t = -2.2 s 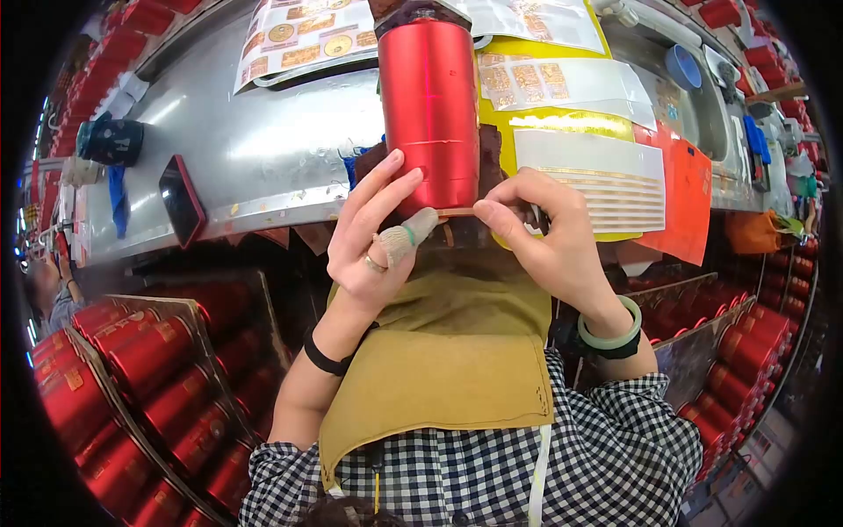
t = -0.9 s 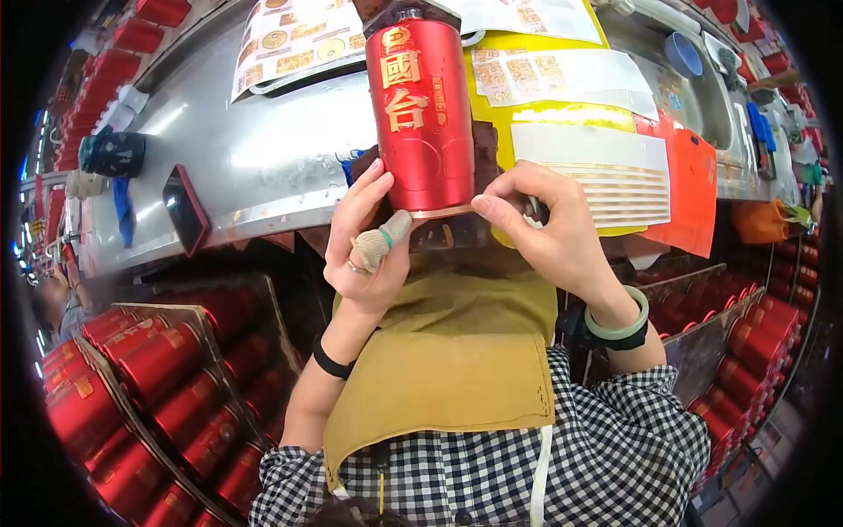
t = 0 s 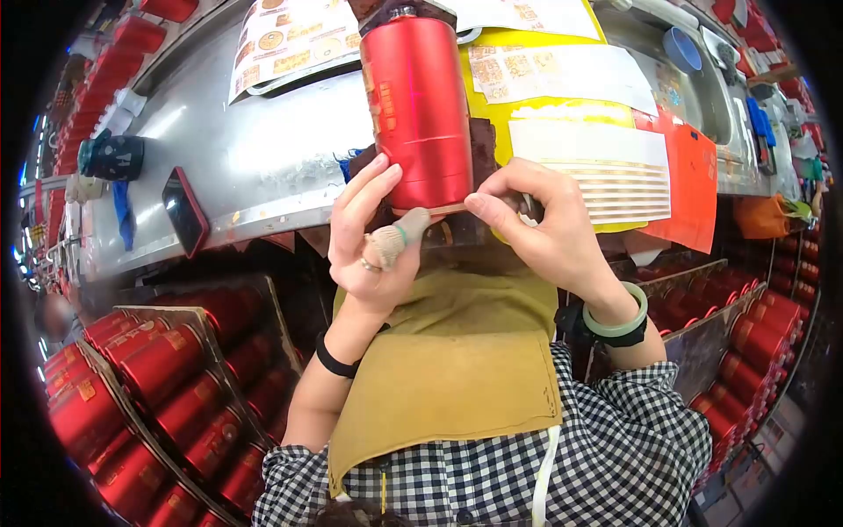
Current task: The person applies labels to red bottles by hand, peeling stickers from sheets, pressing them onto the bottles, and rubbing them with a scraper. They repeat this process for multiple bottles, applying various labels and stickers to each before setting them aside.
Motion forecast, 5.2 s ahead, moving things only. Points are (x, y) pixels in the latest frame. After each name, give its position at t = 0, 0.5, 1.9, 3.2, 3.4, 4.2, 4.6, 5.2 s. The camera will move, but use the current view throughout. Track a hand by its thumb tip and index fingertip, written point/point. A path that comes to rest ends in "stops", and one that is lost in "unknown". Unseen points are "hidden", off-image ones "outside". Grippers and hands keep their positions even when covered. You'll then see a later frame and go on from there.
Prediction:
thin gold strip sticker: (445, 209) (449, 208) (446, 209) (439, 211) (439, 210) (444, 207) (423, 209) (460, 203)
small dark scraper: (528, 207) (528, 205) (529, 205) (504, 215) (501, 214) (506, 207) (518, 201) (495, 202)
left hand: (420, 205)/(390, 174) (423, 202)/(397, 179) (418, 203)/(406, 193) (427, 210)/(406, 190) (426, 209)/(418, 198) (429, 205)/(429, 206) (433, 205)/(443, 203) (448, 205)/(435, 178)
right hand: (477, 202)/(484, 202) (475, 201)/(481, 199) (472, 203)/(482, 201) (468, 209)/(479, 196) (457, 209)/(478, 193) (468, 202)/(479, 192) (481, 193)/(487, 188) (538, 204)/(526, 193)

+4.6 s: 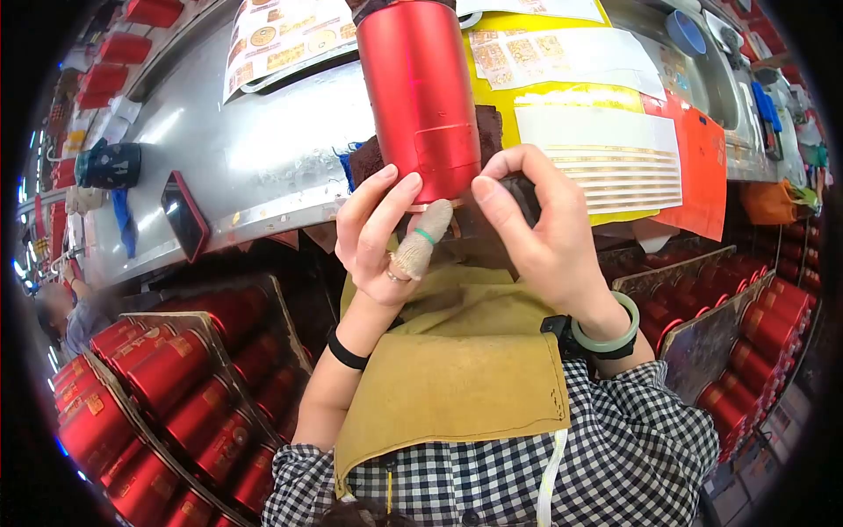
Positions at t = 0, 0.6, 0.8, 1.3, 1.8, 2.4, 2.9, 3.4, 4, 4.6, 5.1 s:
red bottle with gold characters: (419, 103) (426, 102) (429, 93) (481, 97) (451, 100) (443, 107) (439, 109) (436, 113) (435, 110) (440, 135) (433, 117)
thin gold strip sticker: (421, 207) (460, 199) (457, 199) (451, 200) (445, 201) (447, 205) (449, 209) (446, 211) (454, 213) (463, 217) (463, 220)
small dark scraper: (522, 196) (496, 198) (452, 218) (518, 227) (478, 229) (454, 243) (471, 232) (471, 233) (457, 158) (395, 96) (476, 77)
left hand: (432, 202)/(442, 200) (448, 201)/(432, 174) (439, 187)/(424, 139) (466, 181)/(447, 133) (433, 193)/(416, 146) (450, 197)/(434, 150) (435, 198)/(405, 156) (433, 206)/(397, 160) (447, 197)/(396, 148) (453, 203)/(429, 172) (452, 207)/(437, 183)
right hand: (482, 188)/(488, 183) (543, 199)/(529, 189) (494, 252)/(480, 231) (548, 250)/(555, 242) (537, 261)/(538, 248) (504, 265)/(493, 251) (516, 250)/(501, 236) (517, 252)/(498, 237) (486, 159)/(456, 130) (420, 96)/(399, 70) (456, 45)/(433, 35)

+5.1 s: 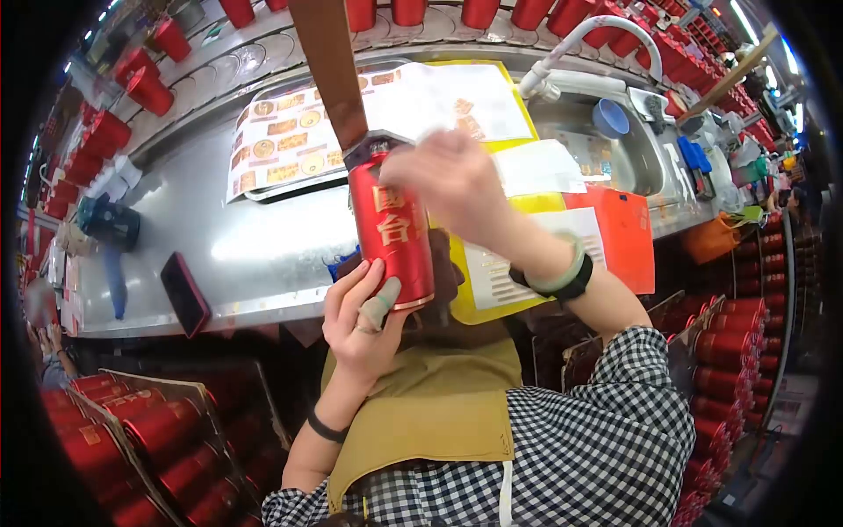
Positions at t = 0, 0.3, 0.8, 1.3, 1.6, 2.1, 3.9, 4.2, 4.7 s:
red bottle with gold characters: (393, 232) (393, 229) (399, 227) (407, 212) (405, 207) (402, 206) (402, 219) (393, 224) (388, 222)
small dark scraper: (420, 207) (449, 200) hidden hidden hidden hidden hidden hidden hidden
wet sheet of small gold stickers: (587, 155) (587, 155) (587, 155) (574, 162) (574, 179) (572, 183) (657, 216) (632, 177) (632, 177)
left hand: (406, 297)/(395, 278) (404, 300)/(389, 279) (426, 305)/(383, 258) (429, 300)/(382, 261) (436, 299)/(376, 270) (443, 303)/(388, 273) (428, 297)/(388, 255) stops
right hand: (409, 182)/(394, 177) (455, 206)/(443, 188) (536, 181)/(556, 189) (612, 157)/(618, 166) (612, 170)/(613, 171) (603, 174)/(608, 168) (710, 187)/(711, 184) (556, 124)/(551, 115) (347, 147)/(353, 133)

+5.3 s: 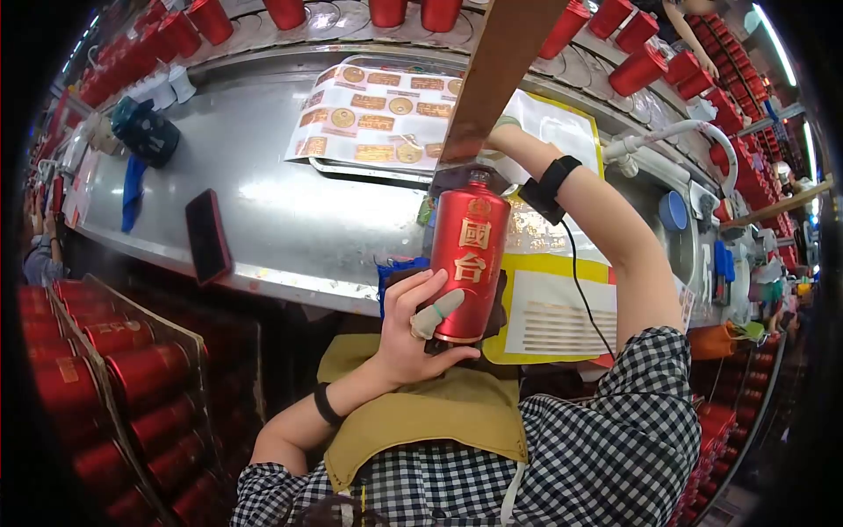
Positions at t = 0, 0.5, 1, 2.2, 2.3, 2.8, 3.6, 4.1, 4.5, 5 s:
gold band label with round medallion: hidden hidden (558, 184) (460, 343) (460, 359) (451, 383) (462, 308) (462, 301) stops
left hand: (476, 351)/(458, 294) (436, 325)/(403, 254) (531, 224)/(532, 165) (457, 363)/(452, 297) (450, 379)/(448, 309) (434, 394)/(451, 324) (430, 302)/(425, 287) (428, 291)/(424, 260) (434, 290)/(427, 268) (434, 291)/(430, 260)
right hand: (439, 143)/(450, 132) (473, 148)/(486, 138) (603, 147)/(592, 137) (479, 352)/(457, 329) (476, 366)/(453, 342) (476, 387)/(434, 364) (495, 316)/(503, 311) (492, 304)/(498, 302) stops

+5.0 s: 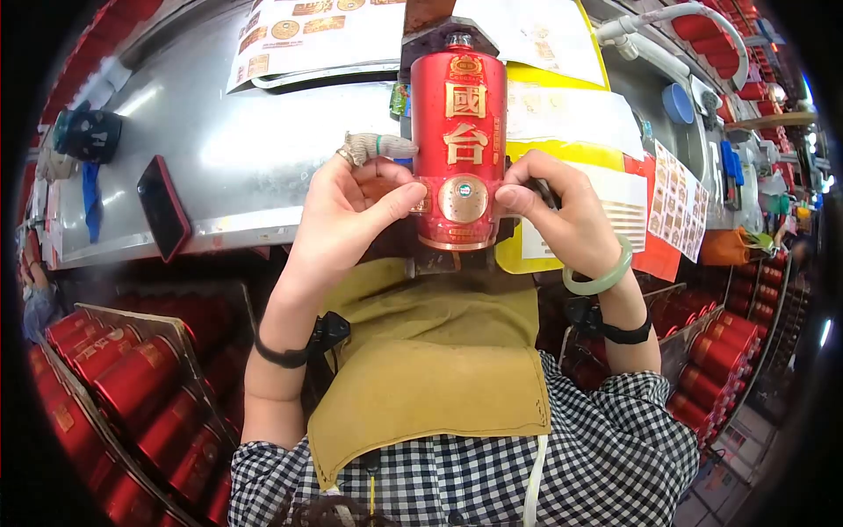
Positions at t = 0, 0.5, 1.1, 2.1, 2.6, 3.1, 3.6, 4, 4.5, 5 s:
red bottle with gold characters: (458, 148) (458, 148) (468, 138) (471, 136) (473, 134) (476, 132) (471, 134) (474, 133) (477, 132) (485, 137)
thin gold strip sticker: (457, 245) (457, 245) (464, 241) (465, 239) (469, 238) (472, 235) stops
small dark scraper: (544, 192) (548, 189) (532, 224) (547, 196) (551, 189) (553, 181) (549, 181) (550, 180) (551, 178) (566, 194)
gold band label with round medallion: (462, 198) (466, 195) (471, 192) (478, 190) (481, 189) (482, 187) (475, 187) (477, 185) (483, 184) (494, 182)
left hand: (417, 190)/(407, 154) (422, 186)/(409, 154) (420, 184)/(409, 147) (430, 185)/(413, 150) (433, 184)/(418, 144) (432, 179)/(420, 140) (433, 180)/(416, 139) (433, 178)/(414, 133) (485, 254)/(451, 165) (466, 234)/(430, 143)
right hand: (499, 196)/(502, 193) (505, 191)/(507, 190) (483, 239)/(513, 139) (498, 204)/(500, 144) (501, 196)/(505, 145) (502, 184)/(502, 138) (492, 184)/(501, 137) (493, 185)/(502, 138) (495, 183)/(502, 135) (516, 198)/(521, 142)

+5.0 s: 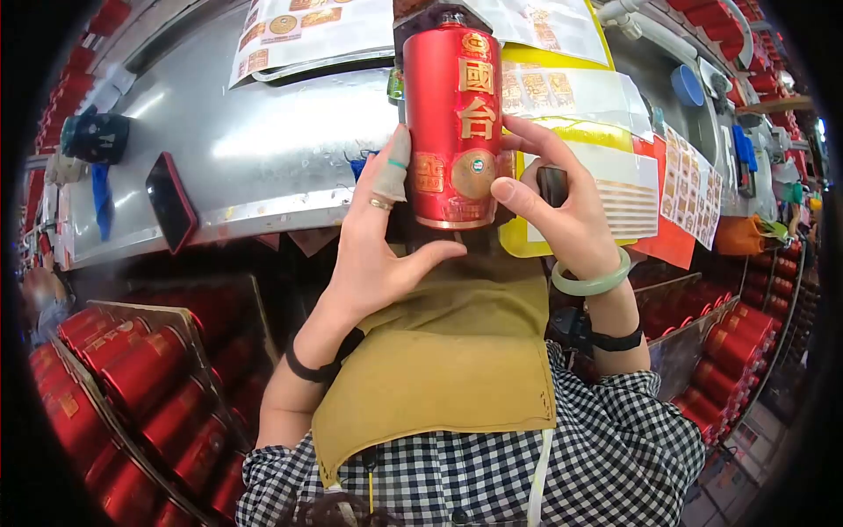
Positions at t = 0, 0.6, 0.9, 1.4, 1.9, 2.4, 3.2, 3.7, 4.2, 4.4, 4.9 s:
thin gold strip sticker: (453, 225) (456, 223) (460, 224) (464, 224) (456, 224) (453, 224) (470, 225) (461, 225) (452, 224) stops
small dark scraper: (552, 184) (554, 186) (552, 188) (551, 191) (551, 189) (548, 199) (546, 197) (548, 195) (553, 202) (554, 210) hidden
gold band label with round medallion: (473, 173) (471, 172) (471, 172) (473, 172) (472, 174) (456, 173) stops
left hand: (447, 228)/(404, 136) (441, 195)/(397, 107) (434, 208)/(400, 108) (446, 213)/(402, 100) (452, 237)/(406, 102) (460, 248)/(409, 110) (462, 218)/(409, 110) (478, 215)/(418, 109) (460, 232)/(392, 116) (457, 233)/(386, 124) (447, 228)/(394, 142)
right hand: (495, 189)/(503, 130) (499, 202)/(503, 124) (498, 209)/(503, 125) (496, 212)/(503, 123) (497, 209)/(502, 123) (497, 216)/(506, 130) (491, 216)/(503, 127) (495, 211)/(504, 127) (498, 219)/(505, 147) (495, 226)/(524, 152) (506, 224)/(510, 216)

